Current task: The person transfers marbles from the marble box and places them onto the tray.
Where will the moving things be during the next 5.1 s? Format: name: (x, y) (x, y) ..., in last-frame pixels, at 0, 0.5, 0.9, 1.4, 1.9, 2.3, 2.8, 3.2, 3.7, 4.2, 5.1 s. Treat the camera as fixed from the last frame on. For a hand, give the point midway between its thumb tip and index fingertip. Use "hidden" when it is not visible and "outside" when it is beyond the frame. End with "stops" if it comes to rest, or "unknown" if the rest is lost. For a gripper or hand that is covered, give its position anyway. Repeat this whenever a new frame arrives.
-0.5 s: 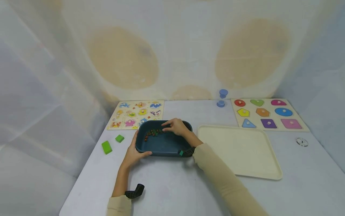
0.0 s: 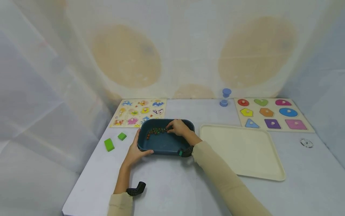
red glass marble: hidden (166, 129) (213, 130) (231, 137) (210, 165) stops
green glass marble: hidden hidden hidden hidden hidden hidden hidden (158, 133) (188, 126) (235, 140) (203, 162)
right hand: (167, 130) (168, 128) (212, 131) (229, 136) (180, 122) (159, 127) (158, 132) (159, 133) (190, 126) (236, 139) (165, 126)

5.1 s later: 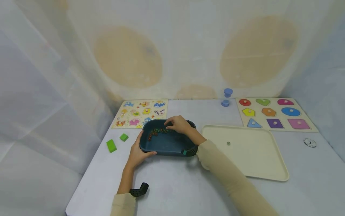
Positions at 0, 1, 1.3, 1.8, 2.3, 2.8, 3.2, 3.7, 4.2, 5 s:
red glass marble: hidden (168, 126) (205, 124) (232, 139) (206, 163) stops
gray-green glass marble: hidden hidden hidden hidden hidden hidden hidden (162, 125) (222, 132) hidden
right hand: (167, 126) (172, 127) (207, 127) (232, 139) (192, 125) (163, 125) (163, 131) (167, 126) (224, 133) (200, 123)

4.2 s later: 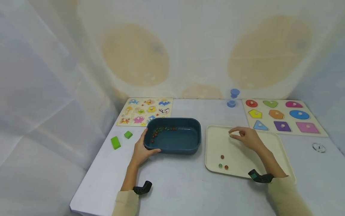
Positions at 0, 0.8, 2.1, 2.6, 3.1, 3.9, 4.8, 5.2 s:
gray-green glass marble: (230, 134) hidden (220, 169) stops
green glass marble: hidden hidden (166, 131) (198, 122) (242, 142) (247, 168) stops
red glass marble: hidden hidden hidden hidden hidden hidden (173, 125) (223, 131)
right hand: (229, 134) (206, 124) (167, 131) (199, 123) (240, 141) (174, 123) (176, 125) (222, 130)

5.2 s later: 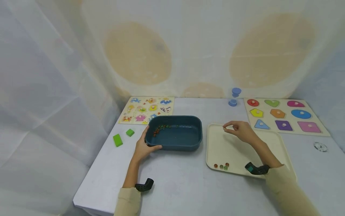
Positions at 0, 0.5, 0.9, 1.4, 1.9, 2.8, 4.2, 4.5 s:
red glass marble: (224, 128) (220, 147) (217, 163) stops
green glass marble: hidden hidden hidden hidden (176, 122) hidden (282, 177) (282, 177)
gray-green glass marble: hidden hidden hidden hidden hidden hidden (172, 124) (198, 118)
right hand: (223, 129) (223, 129) (179, 120) (173, 126) (178, 124) (238, 133) (175, 125) (198, 121)

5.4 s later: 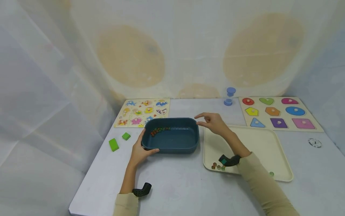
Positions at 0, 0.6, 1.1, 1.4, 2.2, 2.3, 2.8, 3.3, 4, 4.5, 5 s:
gray-green glass marble: (208, 146) (217, 162) stops
green glass marble: hidden hidden (171, 129) (201, 124) (207, 144) (208, 147) (213, 161) stops
red glass marble: hidden hidden hidden hidden hidden hidden hidden (170, 131) (216, 131) (237, 140) (233, 147)
right hand: (197, 122) (173, 128) (173, 129) (201, 126) (221, 127) (209, 124) (171, 125) (170, 131) (216, 130) (236, 137) (189, 123)

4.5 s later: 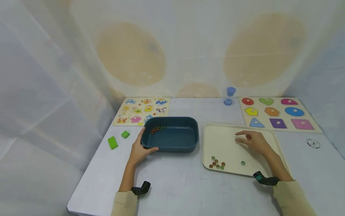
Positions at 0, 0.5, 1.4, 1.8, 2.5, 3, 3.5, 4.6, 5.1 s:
red glass marble: (237, 140) (233, 146) (225, 160) stops
green glass marble: hidden hidden (166, 129) (182, 122) (236, 140) (237, 140) (237, 140) hidden hidden
green glass marble: hidden hidden hidden hidden hidden hidden hidden (192, 119) (238, 140)
right hand: (235, 136) (189, 122) (167, 129) (184, 123) (237, 139) (204, 123) (163, 122) (192, 120) (237, 135)

